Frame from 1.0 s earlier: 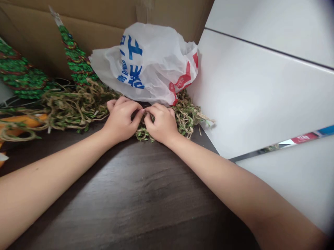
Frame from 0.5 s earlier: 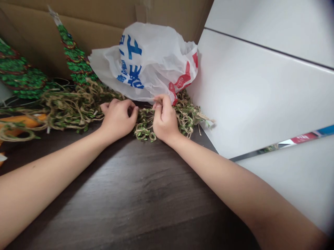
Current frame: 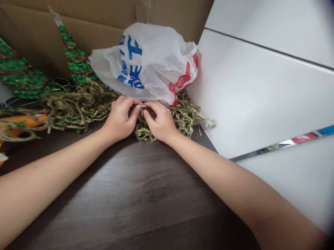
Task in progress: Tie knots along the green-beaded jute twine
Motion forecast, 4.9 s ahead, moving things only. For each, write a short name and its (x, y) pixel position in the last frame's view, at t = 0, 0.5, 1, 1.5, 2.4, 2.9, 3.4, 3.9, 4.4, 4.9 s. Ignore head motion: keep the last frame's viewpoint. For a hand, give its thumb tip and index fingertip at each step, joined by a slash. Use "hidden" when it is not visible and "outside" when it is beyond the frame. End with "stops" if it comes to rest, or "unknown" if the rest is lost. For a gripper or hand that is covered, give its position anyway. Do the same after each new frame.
left hand: (140, 107)/(141, 109) (143, 111)/(140, 111) (135, 113)/(138, 109) (128, 111)/(133, 111) (143, 109)/(140, 108) (140, 110)/(141, 113) (140, 112)/(142, 114) (140, 111)/(142, 113) (144, 113)/(145, 117) (143, 113)/(144, 114)
right hand: (143, 110)/(140, 109) (147, 109)/(147, 112) (152, 114)/(146, 112) (158, 110)/(151, 111) (146, 109)/(142, 109) (145, 110)/(142, 111) (147, 112)/(144, 114) (147, 111)/(146, 114) stops

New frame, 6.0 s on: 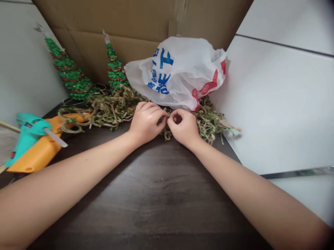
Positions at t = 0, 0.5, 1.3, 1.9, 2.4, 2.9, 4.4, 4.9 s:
green-beaded jute twine: (167, 130) (166, 125) (168, 125) (168, 123) (163, 114) (163, 115) (165, 114) (168, 118)
left hand: (165, 117)/(167, 119) (162, 114)/(163, 114) (166, 115)/(166, 114) (165, 117)/(162, 119) (151, 103)/(154, 103) (149, 108)/(155, 108) (144, 110)/(141, 105) (148, 93)/(146, 111)
right hand: (169, 119)/(169, 121) (172, 115)/(170, 118) (174, 115)/(174, 119) (174, 115)/(175, 118) (175, 114)/(175, 118) (174, 115)/(175, 115) (183, 103)/(185, 118) (148, 155)/(148, 138)

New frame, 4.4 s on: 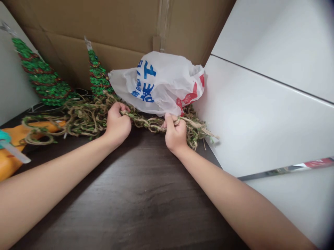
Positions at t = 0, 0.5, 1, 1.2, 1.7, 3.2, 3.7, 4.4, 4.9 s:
green-beaded jute twine: (149, 124) (152, 128) (150, 132) (148, 137) (153, 124) (166, 123) (169, 143) (162, 132) (159, 133)
left hand: (127, 119)/(124, 114) (131, 103)/(130, 120) (139, 107)/(130, 123) (145, 112)/(133, 126) (140, 110)/(133, 123) (138, 107)/(132, 118) (154, 123)/(154, 118) (142, 113)/(143, 108) (151, 120)/(149, 122)
right hand: (166, 113)/(169, 127) (128, 168)/(130, 149) (168, 151)/(172, 147) (148, 128)/(149, 125) (160, 105)/(160, 110) (188, 80)/(182, 86) (152, 120)/(148, 122) (155, 117)/(153, 118) (155, 122)/(151, 125)

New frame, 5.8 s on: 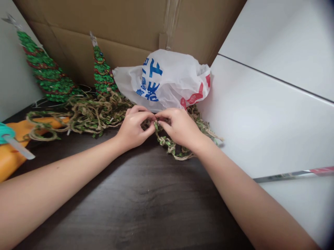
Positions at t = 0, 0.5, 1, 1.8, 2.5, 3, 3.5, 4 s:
green-beaded jute twine: (162, 138) (161, 137) (157, 134) (156, 135) stops
right hand: (160, 121)/(150, 121) (161, 120)/(158, 123) (163, 119)/(162, 122) (160, 122)/(157, 123) (156, 122)/(157, 125) (155, 122)/(155, 125) stops

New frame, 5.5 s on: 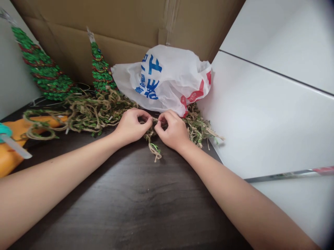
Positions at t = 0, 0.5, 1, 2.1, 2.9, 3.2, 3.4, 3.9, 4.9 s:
green-beaded jute twine: (152, 134) (152, 132) (154, 128) (154, 131) (153, 126) (152, 122) (150, 122) (155, 120) (156, 125)
left hand: (152, 120)/(152, 123) (149, 119)/(150, 121) (150, 120)/(150, 122) (150, 119)/(149, 123) (147, 116)/(145, 118) (140, 110)/(138, 112) (130, 104)/(129, 106) (154, 121)/(152, 112) (152, 118)/(154, 109)
right hand: (158, 123)/(157, 122) (157, 119)/(153, 121) (161, 118)/(156, 116) (156, 122)/(155, 122) (156, 118)/(152, 118) (161, 114)/(155, 115) (166, 116)/(158, 112) (166, 115)/(159, 113) (164, 115)/(154, 109)

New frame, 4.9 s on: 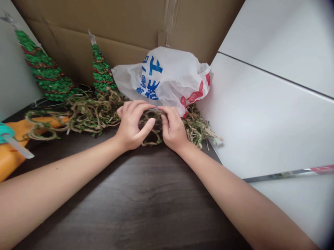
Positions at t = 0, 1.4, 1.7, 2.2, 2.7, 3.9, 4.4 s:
green-beaded jute twine: (157, 125) (155, 130) (150, 127) (154, 130) (152, 134) (156, 126) (169, 117)
left hand: (152, 119)/(154, 109) (153, 118)/(154, 120) (145, 111)/(146, 114) (154, 119)/(154, 122) (153, 118)/(152, 121) (140, 110)/(141, 111) (141, 115)/(143, 115)
right hand: (164, 116)/(155, 109) (157, 119)/(154, 118) (155, 122)/(155, 124) (157, 121)/(156, 121) (154, 125)/(155, 126) (173, 114)/(164, 107) (206, 88)/(181, 93)

